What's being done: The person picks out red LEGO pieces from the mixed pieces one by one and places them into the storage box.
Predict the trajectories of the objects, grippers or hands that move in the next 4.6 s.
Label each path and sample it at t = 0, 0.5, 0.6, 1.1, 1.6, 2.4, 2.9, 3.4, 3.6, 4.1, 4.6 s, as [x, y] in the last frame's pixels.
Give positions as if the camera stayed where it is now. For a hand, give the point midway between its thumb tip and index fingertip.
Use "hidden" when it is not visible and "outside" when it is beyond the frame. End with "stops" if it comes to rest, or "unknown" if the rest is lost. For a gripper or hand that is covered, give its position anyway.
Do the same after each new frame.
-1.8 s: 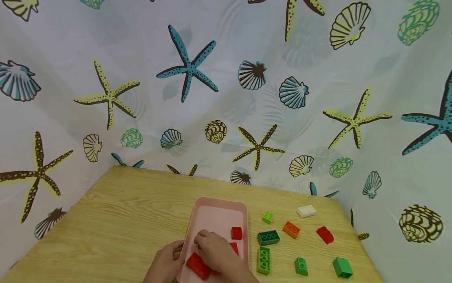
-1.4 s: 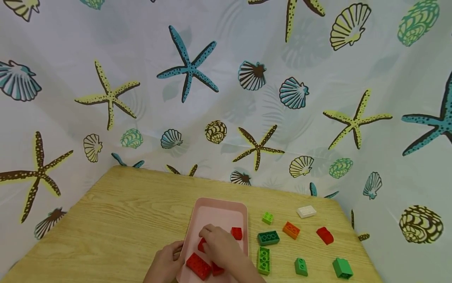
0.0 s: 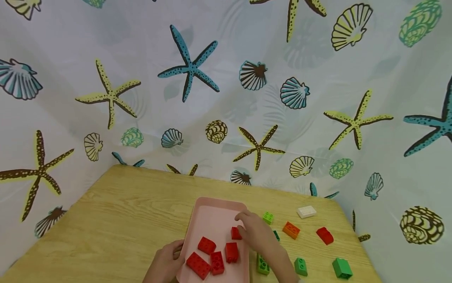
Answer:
right hand: [237, 221] [251, 220] [253, 221] [268, 222] [281, 224] [297, 223] [303, 221] [307, 222] [308, 221] [312, 222] [315, 224]

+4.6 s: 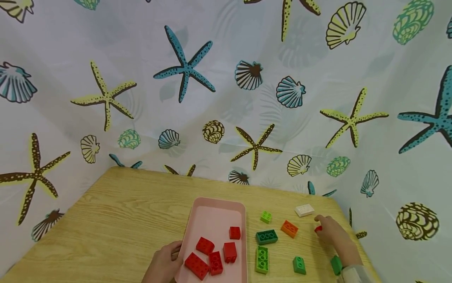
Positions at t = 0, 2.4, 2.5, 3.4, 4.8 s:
red curved LEGO brick: [319, 230] [318, 224] [316, 223] [299, 214] [265, 212]
right hand: [313, 222] [313, 222] [311, 221] [293, 213] [261, 209]

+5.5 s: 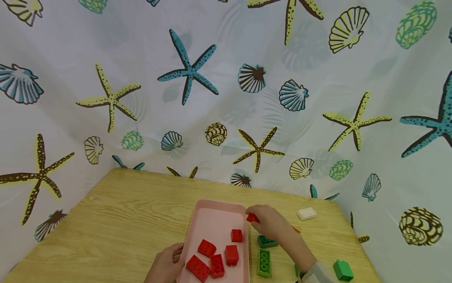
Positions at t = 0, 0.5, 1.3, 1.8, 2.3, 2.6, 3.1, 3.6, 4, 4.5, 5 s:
red curved LEGO brick: [252, 218] [242, 219] [230, 218] [224, 220] [220, 221] [219, 223] [218, 225] [216, 227] stops
right hand: [248, 215] [239, 217] [228, 216] [222, 217] [219, 218] [218, 220] [217, 222] [216, 224] stops

